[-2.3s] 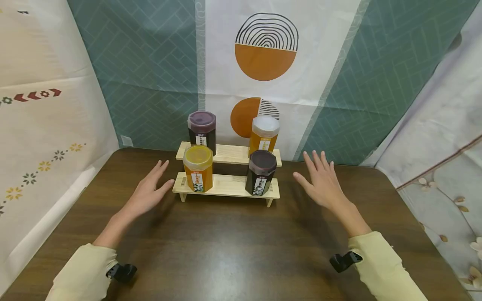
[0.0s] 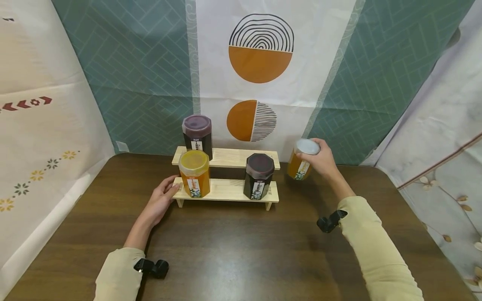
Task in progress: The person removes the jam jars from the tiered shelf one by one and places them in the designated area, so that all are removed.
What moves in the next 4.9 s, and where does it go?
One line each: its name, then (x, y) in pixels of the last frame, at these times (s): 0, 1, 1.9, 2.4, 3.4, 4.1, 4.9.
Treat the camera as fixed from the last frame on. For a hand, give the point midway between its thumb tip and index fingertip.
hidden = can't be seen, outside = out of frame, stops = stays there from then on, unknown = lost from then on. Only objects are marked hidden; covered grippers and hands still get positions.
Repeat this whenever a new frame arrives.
orange jam jar with white lid: (303, 160) (299, 171) stops
dark jam jar with purple lid: (197, 137) (197, 137) (198, 137) (208, 138) (300, 134) (340, 161) (331, 177)
right hand: (303, 146) (274, 125) (190, 128) (199, 126) (297, 121) (340, 150) (335, 160)

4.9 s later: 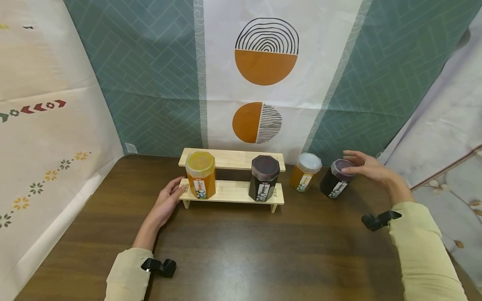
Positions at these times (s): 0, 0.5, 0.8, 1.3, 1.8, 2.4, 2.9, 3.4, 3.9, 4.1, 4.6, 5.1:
dark jam jar with black lid: (264, 178) (264, 178) (264, 178) (263, 177) (282, 177) (312, 194) (309, 198) stops
orange jam jar with yellow lid: (201, 175) (201, 175) (201, 175) (201, 175) (201, 175) (201, 175) (201, 175) (201, 175) (201, 175) (202, 174) (203, 177) (231, 175)
right hand: (341, 161) (304, 150) (272, 160) (258, 166) (278, 165) (309, 181) (306, 190) (268, 172) (209, 161) (195, 160) (194, 165) (224, 163)

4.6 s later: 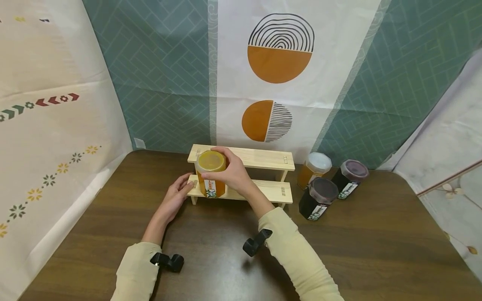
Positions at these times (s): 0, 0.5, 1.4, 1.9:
orange jam jar with yellow lid: (212, 174) (240, 174) (355, 168) (362, 193)
right hand: (204, 162) (234, 161) (359, 151) (367, 181)

